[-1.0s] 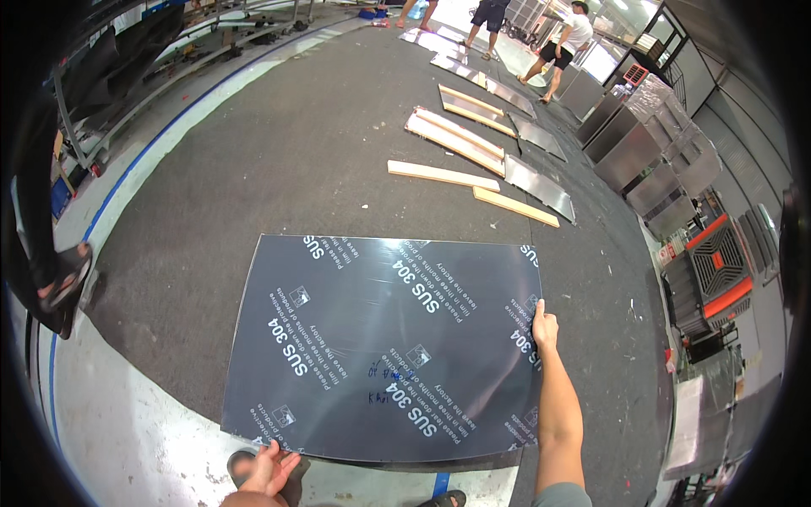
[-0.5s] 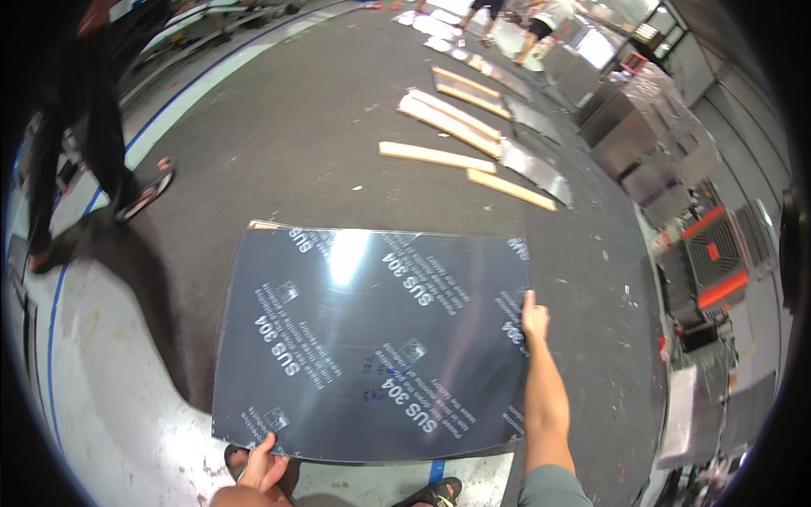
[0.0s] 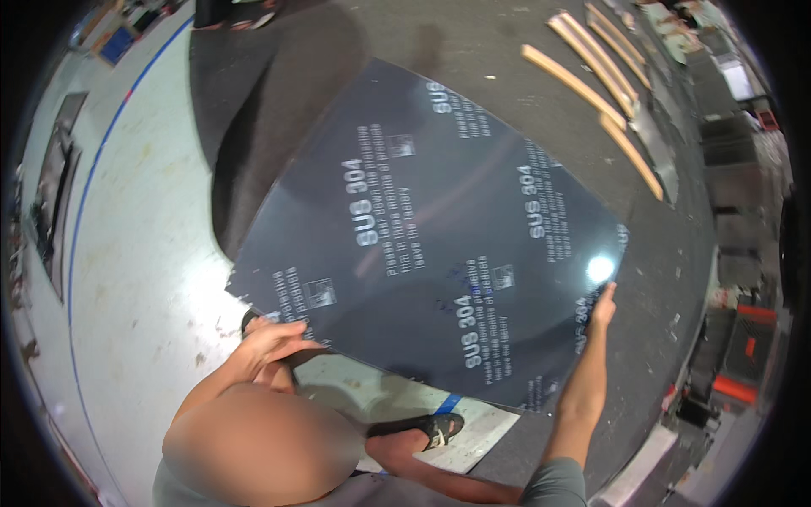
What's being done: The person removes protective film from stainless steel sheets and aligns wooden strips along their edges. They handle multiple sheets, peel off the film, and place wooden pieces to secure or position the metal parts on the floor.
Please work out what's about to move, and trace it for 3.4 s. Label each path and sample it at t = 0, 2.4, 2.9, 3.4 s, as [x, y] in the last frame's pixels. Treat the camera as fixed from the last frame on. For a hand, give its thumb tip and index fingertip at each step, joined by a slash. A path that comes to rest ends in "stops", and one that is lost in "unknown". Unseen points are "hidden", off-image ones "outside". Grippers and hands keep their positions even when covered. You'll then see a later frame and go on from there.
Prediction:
left hand: [300, 326]/[310, 321] [382, 234]/[353, 174] [378, 235]/[353, 179] [368, 227]/[346, 177]

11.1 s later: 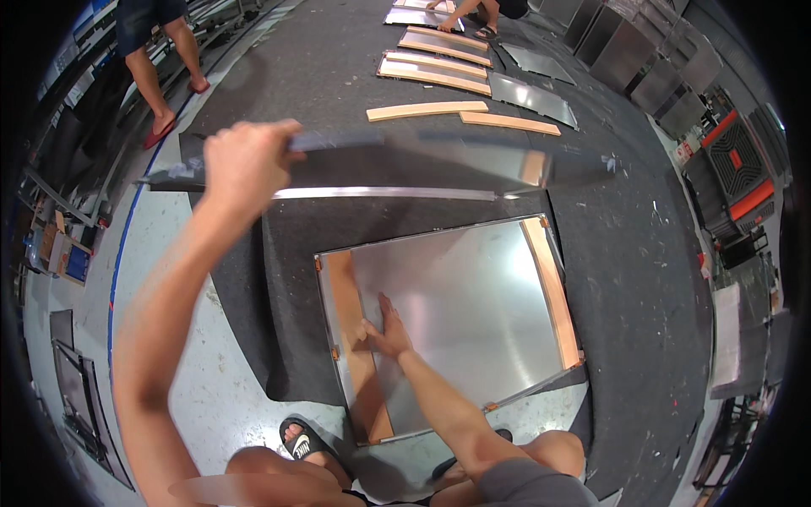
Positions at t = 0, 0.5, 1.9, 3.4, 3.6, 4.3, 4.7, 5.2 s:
steel sheet with dark SUS 304 film: [380, 165] [169, 128] [236, 304] stops
steel panel with orange clips: [454, 327] [454, 327] [455, 326] [456, 283] [446, 284] stops
wide flat wooden strip: [355, 349] [348, 348] [367, 348] [357, 292] stops
left hand: [289, 155]/[289, 138] [41, 215]/[32, 200] [217, 327]/[212, 311] [348, 389]/[343, 369] [348, 394]/[343, 373] [346, 395]/[344, 371] [343, 389]/[342, 365] [343, 380]/[344, 354]
right hand: [362, 321]/[381, 292] [355, 325]/[369, 297] [381, 340]/[388, 307] [367, 326]/[374, 294] [366, 335]/[368, 301] [361, 331]/[365, 299] [363, 330]/[365, 298] [362, 319]/[367, 288]

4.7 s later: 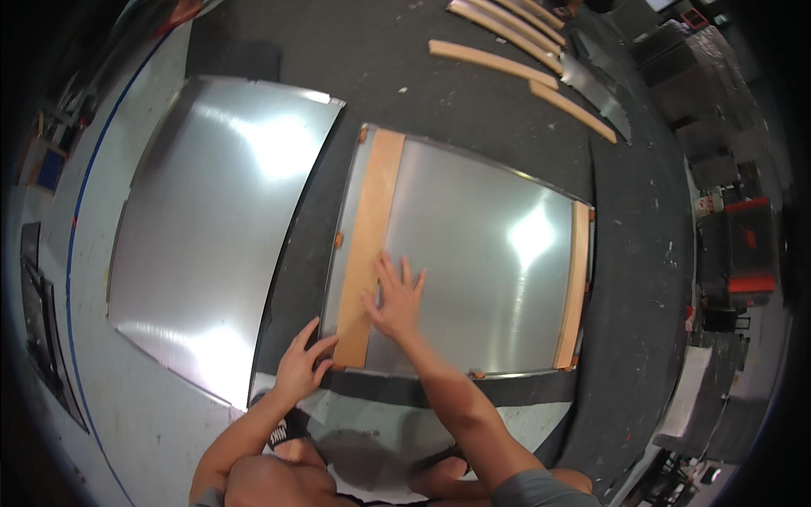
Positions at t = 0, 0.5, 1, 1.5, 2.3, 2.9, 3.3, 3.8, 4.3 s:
left hand: [330, 362]/[334, 335] [332, 353]/[340, 324] [342, 351]/[341, 310] [342, 353]/[341, 309] unknown

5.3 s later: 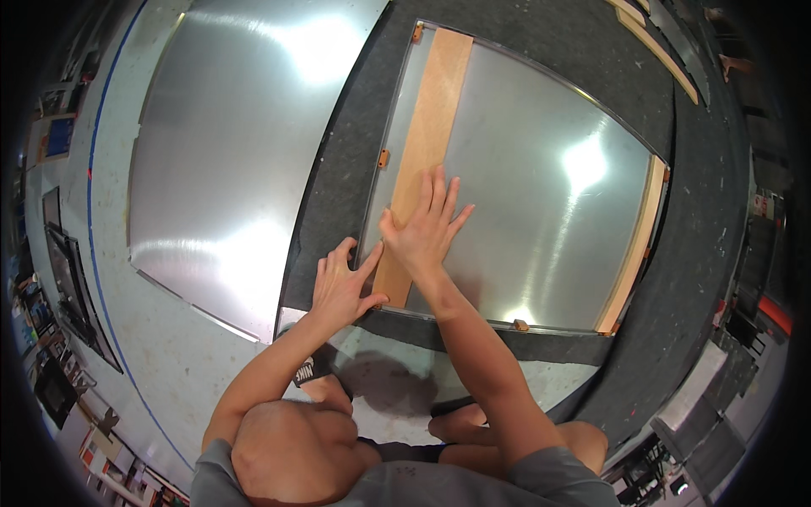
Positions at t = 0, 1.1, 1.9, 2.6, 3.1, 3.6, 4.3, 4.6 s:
steel sheet with dark SUS 304 film: [231, 162] [231, 162] [221, 209] [183, 147] [253, 134] [343, 127] [590, 128] [594, 162]
wide flat wooden strip: [422, 158] [420, 177] stops
left hand: [387, 300]/[380, 245] [217, 306]/[205, 304] [209, 331]/[206, 327] [130, 329]/[134, 349] unknown
right hand: [389, 213]/[428, 171] [314, 227]/[336, 201] [287, 207]/[300, 193] [272, 123]/[257, 83] [318, 206]/[324, 162] [720, 210]/[687, 180] [675, 267]/[656, 256] [675, 288]/[657, 279]

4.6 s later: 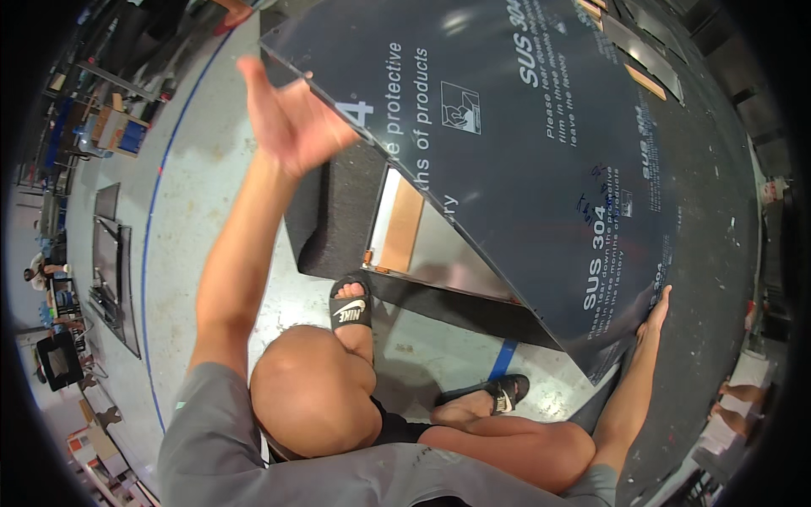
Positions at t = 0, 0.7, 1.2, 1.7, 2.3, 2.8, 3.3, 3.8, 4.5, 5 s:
steel sheet with dark SUS 304 film: [545, 158] [560, 202] [551, 209] [561, 210] [538, 218] [533, 215] [535, 220] [530, 198] [529, 196] [556, 209]
left hand: [249, 59]/[361, 47] [425, 305]/[437, 294] [421, 313]/[433, 307] [410, 319]/[406, 334] [367, 295]/[357, 256] [370, 293]/[365, 246] [385, 149]/[387, 118] [429, 79]/[421, 55] [436, 88]/[441, 58] [432, 81]/[424, 56]
right hand: [672, 283]/[657, 285] [736, 273]/[725, 278] [725, 260]/[712, 275] [719, 249]/[708, 269] [681, 251]/[685, 250] [670, 255]/[683, 249] [662, 269]/[680, 258] [660, 283]/[679, 266] [659, 291]/[680, 273] [734, 263]/[725, 285]

